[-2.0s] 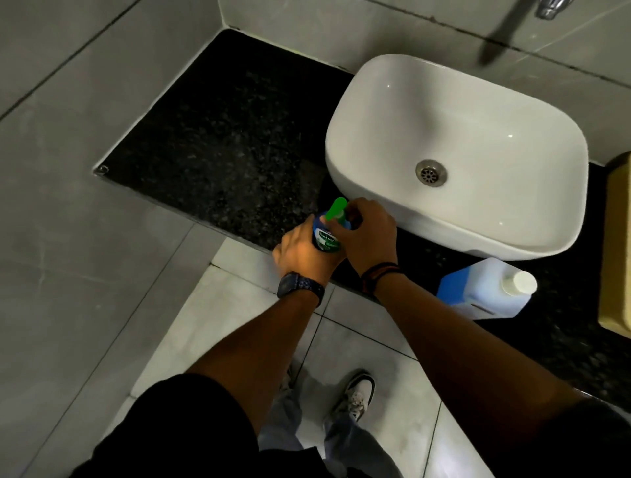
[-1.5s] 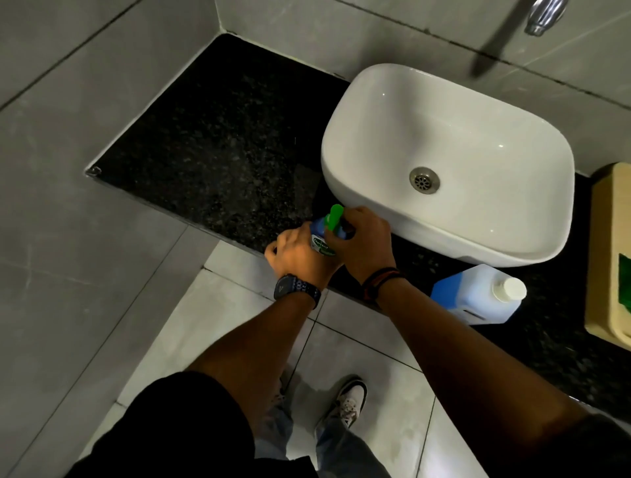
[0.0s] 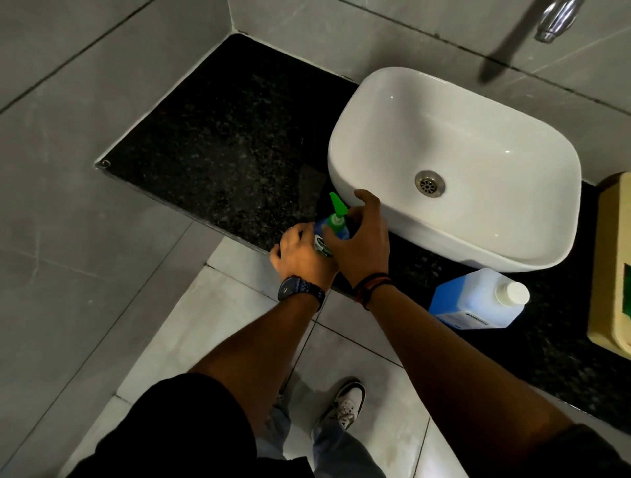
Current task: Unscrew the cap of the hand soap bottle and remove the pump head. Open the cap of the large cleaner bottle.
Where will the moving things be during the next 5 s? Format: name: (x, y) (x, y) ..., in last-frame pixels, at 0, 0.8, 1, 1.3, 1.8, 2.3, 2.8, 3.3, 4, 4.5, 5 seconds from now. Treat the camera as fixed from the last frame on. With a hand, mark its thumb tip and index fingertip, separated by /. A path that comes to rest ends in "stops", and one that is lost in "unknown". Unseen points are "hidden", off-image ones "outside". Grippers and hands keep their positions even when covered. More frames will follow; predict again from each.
green pump head with tube: (337, 217) (338, 216) (338, 218) (342, 211) (401, 185) (370, 259) (370, 265) (381, 272) stops
large translucent bottle of blue cleaner: (474, 301) (474, 301) (474, 301) (474, 301) (474, 301) (474, 301) (474, 301) (474, 301) (498, 315) (493, 307) (492, 308)
left hand: (325, 246)/(313, 225) (324, 247)/(310, 226) (320, 240)/(311, 227) (330, 248)/(313, 226) (349, 251)/(313, 228) (348, 252)/(315, 227) (353, 257)/(310, 217) (443, 225)/(418, 206) (515, 305)/(515, 273) (526, 302)/(505, 286) (538, 299)/(526, 256)
right hand: (323, 230)/(351, 193) (331, 235)/(353, 196) (326, 232)/(359, 193) (331, 222)/(365, 187) (386, 190)/(405, 168) (364, 271)/(376, 244) (360, 279)/(373, 250) (501, 251)/(523, 240) (473, 322)/(509, 280) (468, 314)/(500, 274) (465, 315)/(498, 280)

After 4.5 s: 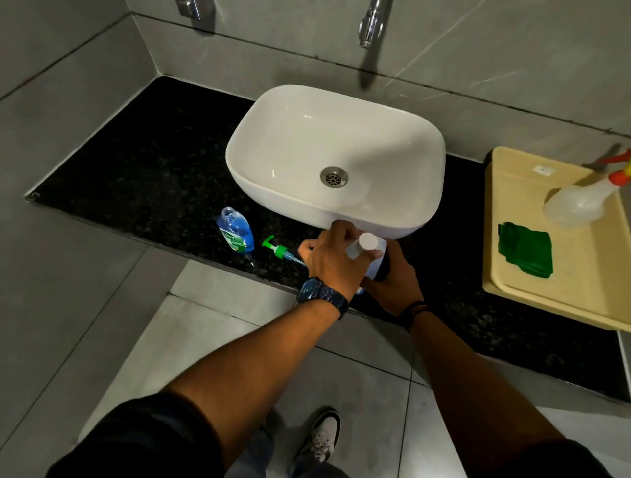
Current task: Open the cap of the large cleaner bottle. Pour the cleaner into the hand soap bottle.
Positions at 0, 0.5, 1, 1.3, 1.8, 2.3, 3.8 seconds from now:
small blue Dettol soap bottle: (236, 232) (236, 232) (236, 232) (236, 232) (236, 232) (236, 232) outside
large translucent bottle of blue cleaner: (368, 262) (368, 264) (368, 262) (369, 262) (362, 260) (364, 262) outside
white screw cap: (368, 241) (367, 240) (373, 240) (366, 221) (292, 272) stops
left hand: (382, 249)/(356, 236) (389, 245)/(374, 211) (380, 252)/(366, 227) (378, 229)/(359, 217) (297, 280)/(289, 263) (284, 262)/(253, 264) outside
right hand: (351, 273)/(374, 235) (350, 275)/(374, 241) (353, 276)/(375, 241) (356, 277)/(379, 239) (357, 276)/(378, 241) (359, 280)/(379, 246) outside

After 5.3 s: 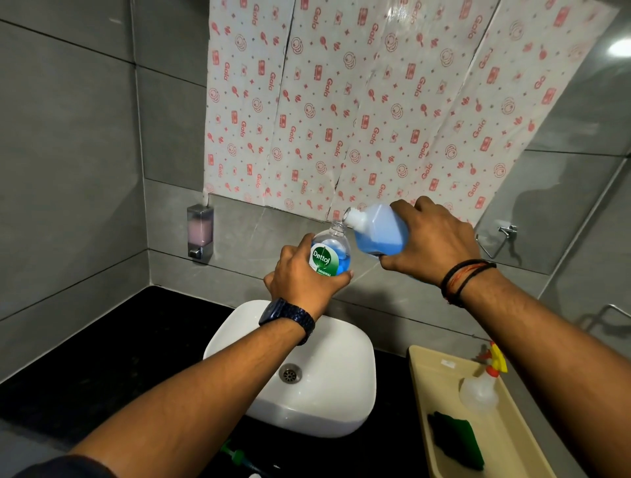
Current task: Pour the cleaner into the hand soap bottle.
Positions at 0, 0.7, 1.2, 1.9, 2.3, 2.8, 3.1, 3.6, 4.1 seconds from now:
large translucent bottle of blue cleaner: (385, 231) (387, 223) (387, 220) (387, 217) stops
right hand: (378, 261)/(393, 210) (386, 254)/(394, 200) (386, 252)/(394, 196) (387, 249)/(394, 193) stops

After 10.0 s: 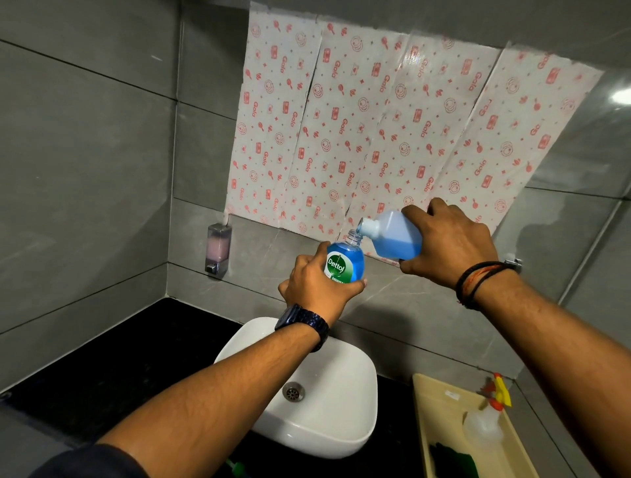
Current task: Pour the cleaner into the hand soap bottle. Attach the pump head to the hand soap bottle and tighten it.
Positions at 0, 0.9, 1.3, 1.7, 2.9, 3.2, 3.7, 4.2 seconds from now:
small blue Dettol soap bottle: (344, 264) (343, 265) (332, 268) (276, 311) (189, 444) stops
green pump head with tube: (238, 468) (238, 468) (238, 468) (238, 468) (238, 468) (238, 468) (237, 465) (230, 408)
large translucent bottle of blue cleaner: (399, 236) (396, 238) (392, 260) (360, 321) (322, 471) stops
left hand: (367, 277)/(336, 249) (366, 278)/(335, 251) (357, 277)/(328, 251) (301, 320)/(274, 298) (208, 458)/(187, 429) stops
right hand: (399, 267)/(406, 212) (396, 268)/(404, 216) (376, 270)/(397, 237) (352, 331)/(367, 299) outside/(333, 447) (312, 462)/(345, 439) (236, 471)/(245, 448) (222, 411)/(229, 401)

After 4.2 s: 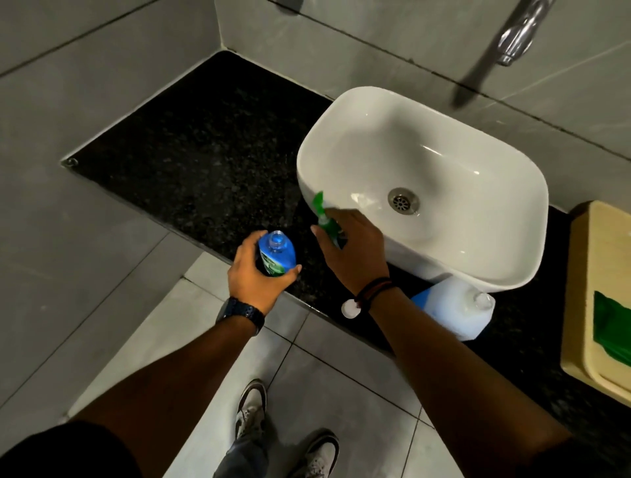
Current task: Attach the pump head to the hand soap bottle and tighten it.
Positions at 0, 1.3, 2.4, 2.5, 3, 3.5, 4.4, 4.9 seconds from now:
green pump head with tube: (328, 223) (279, 230) (277, 230) (279, 228) (282, 233) (281, 227) (276, 220) (280, 230)
right hand: (316, 225)/(326, 212) (261, 243)/(279, 231) (267, 239)/(287, 190) (266, 240)/(295, 189) (264, 242)/(295, 189) (263, 243)/(290, 193) (258, 221)/(279, 230) (277, 222)/(260, 213)

